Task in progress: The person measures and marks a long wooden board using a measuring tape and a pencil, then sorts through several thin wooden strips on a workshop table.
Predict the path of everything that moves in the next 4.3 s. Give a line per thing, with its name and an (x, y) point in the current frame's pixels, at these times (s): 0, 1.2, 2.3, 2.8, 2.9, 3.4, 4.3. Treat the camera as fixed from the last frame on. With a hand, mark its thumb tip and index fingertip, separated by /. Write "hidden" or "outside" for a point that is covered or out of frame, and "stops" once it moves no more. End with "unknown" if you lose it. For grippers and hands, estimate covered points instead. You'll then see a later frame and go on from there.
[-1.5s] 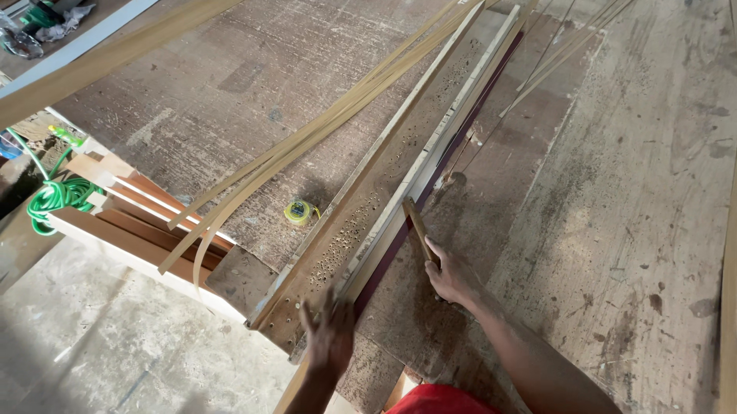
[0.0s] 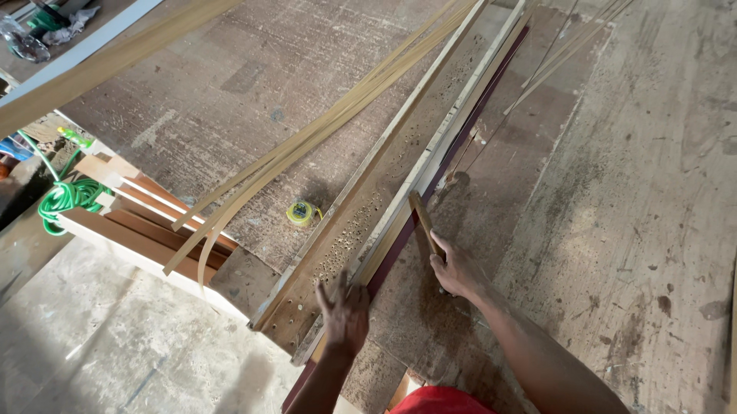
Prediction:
wooden-handled hammer: (432, 241) (430, 244) (441, 235) (447, 228) (448, 227) (479, 254) (529, 320)
single thin veneer strip: (443, 149) (452, 135) (455, 131) (463, 121) (466, 118) (463, 117) (474, 103)
left hand: (354, 299)/(362, 291) (372, 271)/(376, 269) (376, 267)/(385, 244) (393, 240)/(401, 221) (395, 238)/(403, 217) (407, 217)/(413, 200) (425, 199)/(430, 168)
right hand: (431, 254)/(433, 232) (431, 259)/(431, 236) (440, 249)/(437, 226) (444, 248)/(441, 227) (445, 248)/(442, 226) (475, 284)/(474, 260) (530, 361)/(537, 330)

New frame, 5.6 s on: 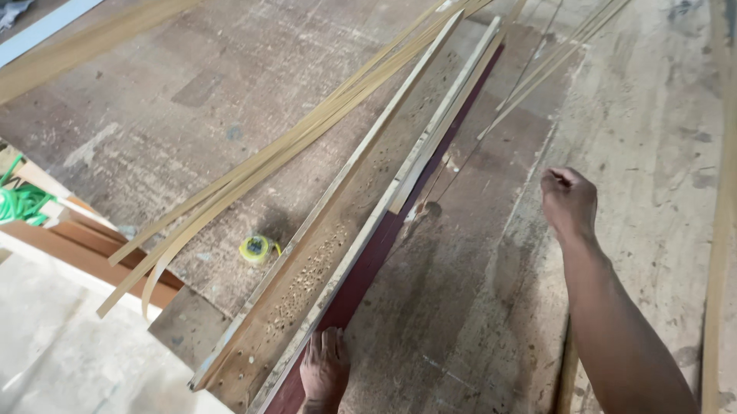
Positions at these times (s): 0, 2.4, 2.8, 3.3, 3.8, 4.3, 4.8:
bundle of long thin veneer strips: (305, 129) (305, 129) (305, 129) (305, 129) (299, 137) (305, 137) (289, 140)
single thin veneer strip: (463, 98) (607, 62) (409, 67) (213, 184) (208, 181) hidden hidden
left hand: (339, 332)/(336, 334) (351, 330)/(346, 318) (340, 353)/(335, 344) (32, 360)/(13, 360) (143, 247)/(132, 238) (146, 278)/(160, 277) (105, 296)/(122, 293)
right hand: (546, 175)/(543, 172) (596, 37)/(613, 43) (437, 47)/(446, 53) (216, 201)/(214, 209) (194, 251)/(201, 254) (204, 241)/(214, 250) (183, 228)/(183, 238)

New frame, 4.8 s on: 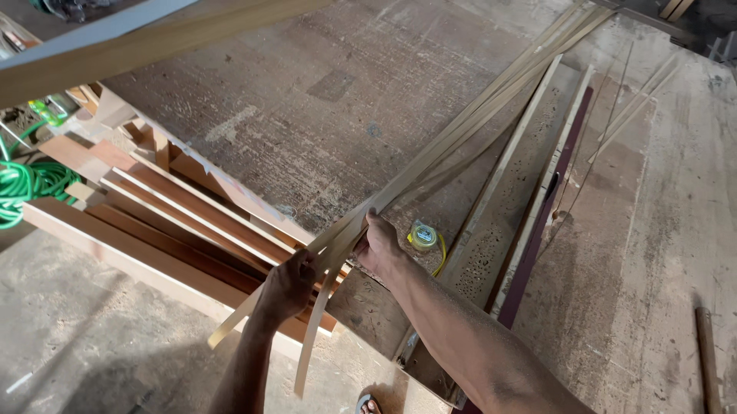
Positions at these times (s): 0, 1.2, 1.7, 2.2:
bundle of long thin veneer strips: (451, 140) (482, 174) (427, 173) (385, 177)
right hand: (370, 208)/(361, 219) (447, 271)/(418, 276) (367, 319)/(345, 318) (293, 321)/(278, 298)

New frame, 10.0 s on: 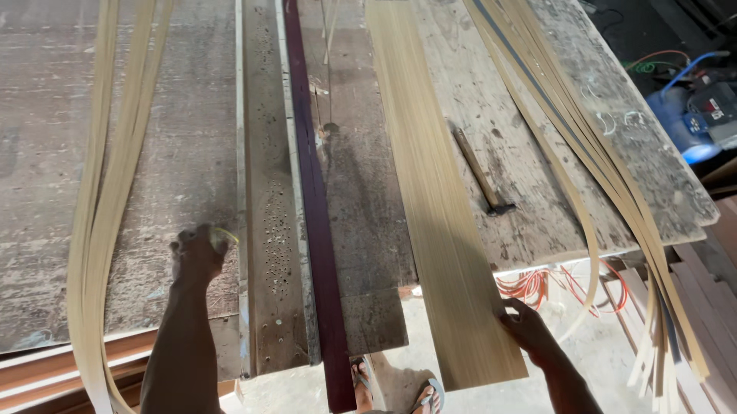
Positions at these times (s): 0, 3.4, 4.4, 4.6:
yellow tape measure: (215, 238) outside outside outside
wide wood veneer sheet: (435, 190) (501, 234) stops
left hand: (223, 241)/(209, 232) (464, 278)/(459, 273) (454, 306)/(446, 308) (457, 322)/(447, 318)
right hand: (497, 312)/(494, 309) outside outside outside

